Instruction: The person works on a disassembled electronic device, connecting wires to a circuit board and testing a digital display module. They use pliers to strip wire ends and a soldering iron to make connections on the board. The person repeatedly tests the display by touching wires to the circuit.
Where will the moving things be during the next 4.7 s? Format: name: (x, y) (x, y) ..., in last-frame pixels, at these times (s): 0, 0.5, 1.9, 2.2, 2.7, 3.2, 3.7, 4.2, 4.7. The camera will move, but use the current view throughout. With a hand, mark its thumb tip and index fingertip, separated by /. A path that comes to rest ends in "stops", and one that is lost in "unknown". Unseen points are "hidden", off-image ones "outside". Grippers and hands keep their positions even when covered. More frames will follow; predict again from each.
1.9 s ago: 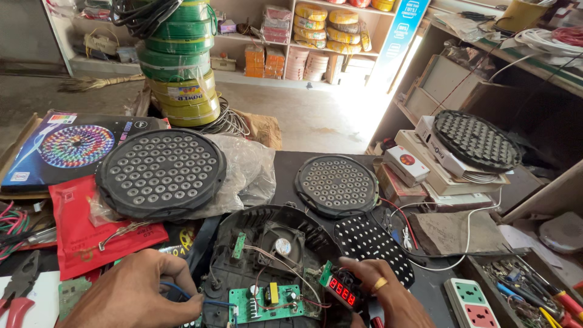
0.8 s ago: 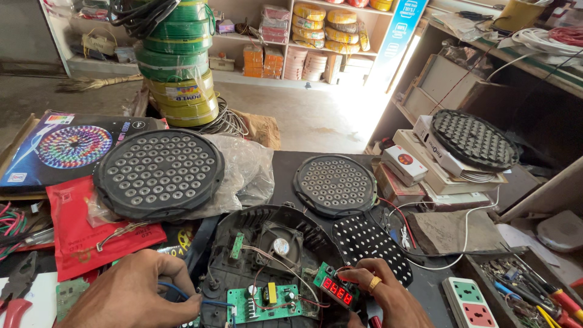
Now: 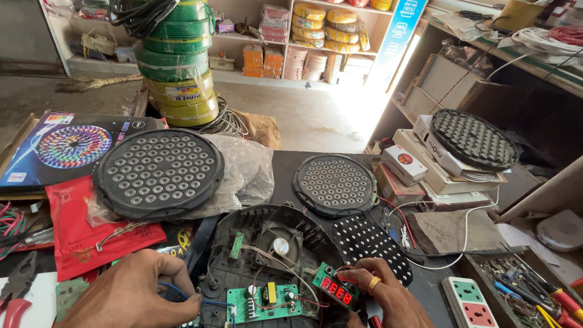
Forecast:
right hand: (351, 314)/(339, 275) (352, 312)/(338, 273) (352, 312)/(331, 265) (352, 313)/(349, 270) (352, 315)/(343, 272) (353, 314)/(339, 274) (354, 314)/(341, 273) (350, 309)/(355, 268) (351, 306)/(353, 262)

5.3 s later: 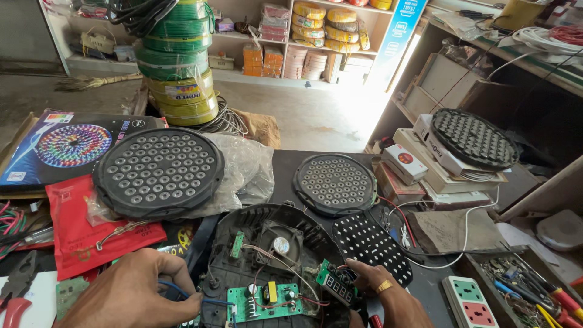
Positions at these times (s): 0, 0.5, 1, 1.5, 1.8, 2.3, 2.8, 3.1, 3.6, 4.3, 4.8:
left hand: (193, 304)/(177, 305) (190, 303)/(176, 305) (191, 303)/(177, 302) (194, 304)/(184, 293) (194, 304)/(180, 297) (196, 305)/(183, 298) (194, 306)/(179, 304) (195, 306)/(180, 303) (203, 303)/(188, 298) (195, 305)/(180, 303) (195, 304)/(179, 302)
right hand: (347, 306)/(349, 255) (346, 306)/(348, 256) (362, 307)/(349, 262) (351, 304)/(351, 270) (353, 306)/(351, 272) (352, 311)/(351, 270) (351, 310)/(352, 266) (349, 309)/(352, 264) (350, 303)/(352, 259) (348, 307)/(350, 256) (350, 306)/(354, 251)

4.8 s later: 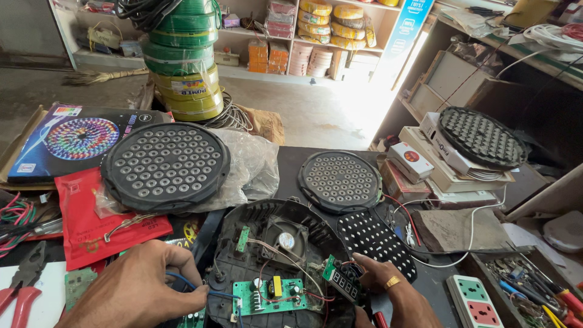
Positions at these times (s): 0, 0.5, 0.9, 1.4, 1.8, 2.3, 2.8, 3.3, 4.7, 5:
green digital display module: (343, 280) (339, 284) (339, 284) (339, 284) (339, 284) (339, 284) (339, 284) (339, 284) (337, 291) (337, 290)
blue wire: (195, 287) (194, 286) (194, 282) (192, 285) (185, 292) stops
flat black round LED board: (376, 243) (376, 243) (376, 243) (376, 243) (376, 243) (376, 243) (383, 249) (396, 239) (391, 250) (391, 250)
right hand: (353, 304)/(357, 249) (377, 285)/(386, 242) (483, 248)/(445, 256) (466, 237)/(461, 250) (456, 267)/(452, 276) (421, 295)/(414, 306) (419, 282)/(418, 290) (434, 273)/(428, 277) (362, 303)/(373, 304) (362, 300)/(372, 305)

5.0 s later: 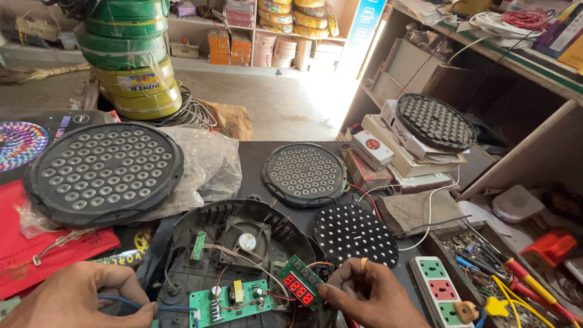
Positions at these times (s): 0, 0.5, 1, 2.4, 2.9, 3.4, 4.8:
left hand: (149, 314)/(138, 314) (150, 313)/(136, 309) (149, 312)/(137, 313) (150, 315)/(134, 318) (141, 314)/(128, 306) (145, 314)/(130, 309) (147, 319)/(130, 318)

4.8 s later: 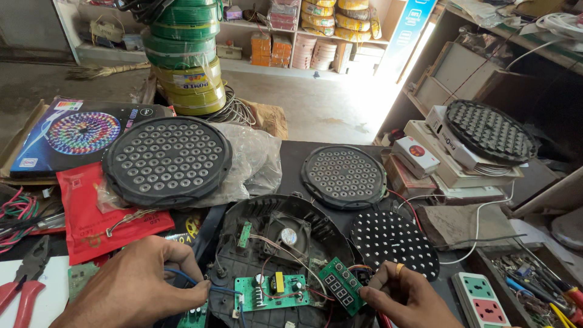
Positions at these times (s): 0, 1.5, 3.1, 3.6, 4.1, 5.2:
green digital display module: (343, 286) hidden (310, 285) (310, 285) (310, 285) (370, 281)
blue wire: (195, 283) outside hidden outside outside hidden
left hand: (203, 295)/(187, 293) (5, 293)/outside (59, 276)/(47, 277) (16, 264)/(10, 263) (27, 264)/(25, 263) (374, 311)/(328, 228)
right hand: (366, 290)/(376, 295) (336, 241)/(343, 240) (357, 257)/(362, 262) unknown

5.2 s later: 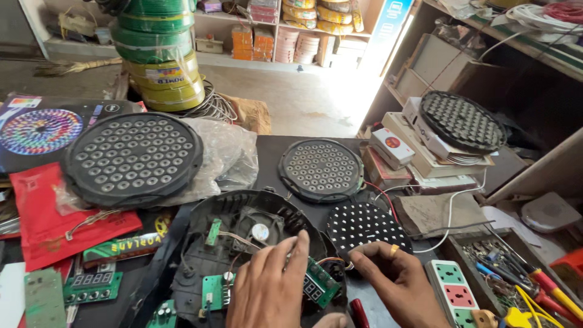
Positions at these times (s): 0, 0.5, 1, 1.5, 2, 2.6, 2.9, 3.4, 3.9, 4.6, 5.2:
green digital display module: (318, 283) (330, 284) (323, 281) (334, 285) (338, 286) (335, 286) (334, 285) (335, 290) (331, 284) stops
left hand: (338, 314)/(295, 229) (342, 315)/(296, 224) (329, 308)/(293, 222) (334, 310)/(301, 226) (335, 299)/(303, 228) (326, 285)/(304, 229) (331, 289)/(308, 233) (324, 283)/(309, 243) (340, 299)/(310, 233) (326, 299)/(301, 229) (318, 294)/(299, 237)
right hand: (357, 261)/(355, 258) (366, 263)/(362, 261) (365, 263)/(362, 259) (349, 278)/(341, 261) (343, 274)/(337, 269) (339, 270)/(331, 257) (337, 270)/(329, 260) (338, 274)/(332, 266) (338, 269)/(330, 257) (332, 265)/(327, 256) (333, 269)/(327, 262)

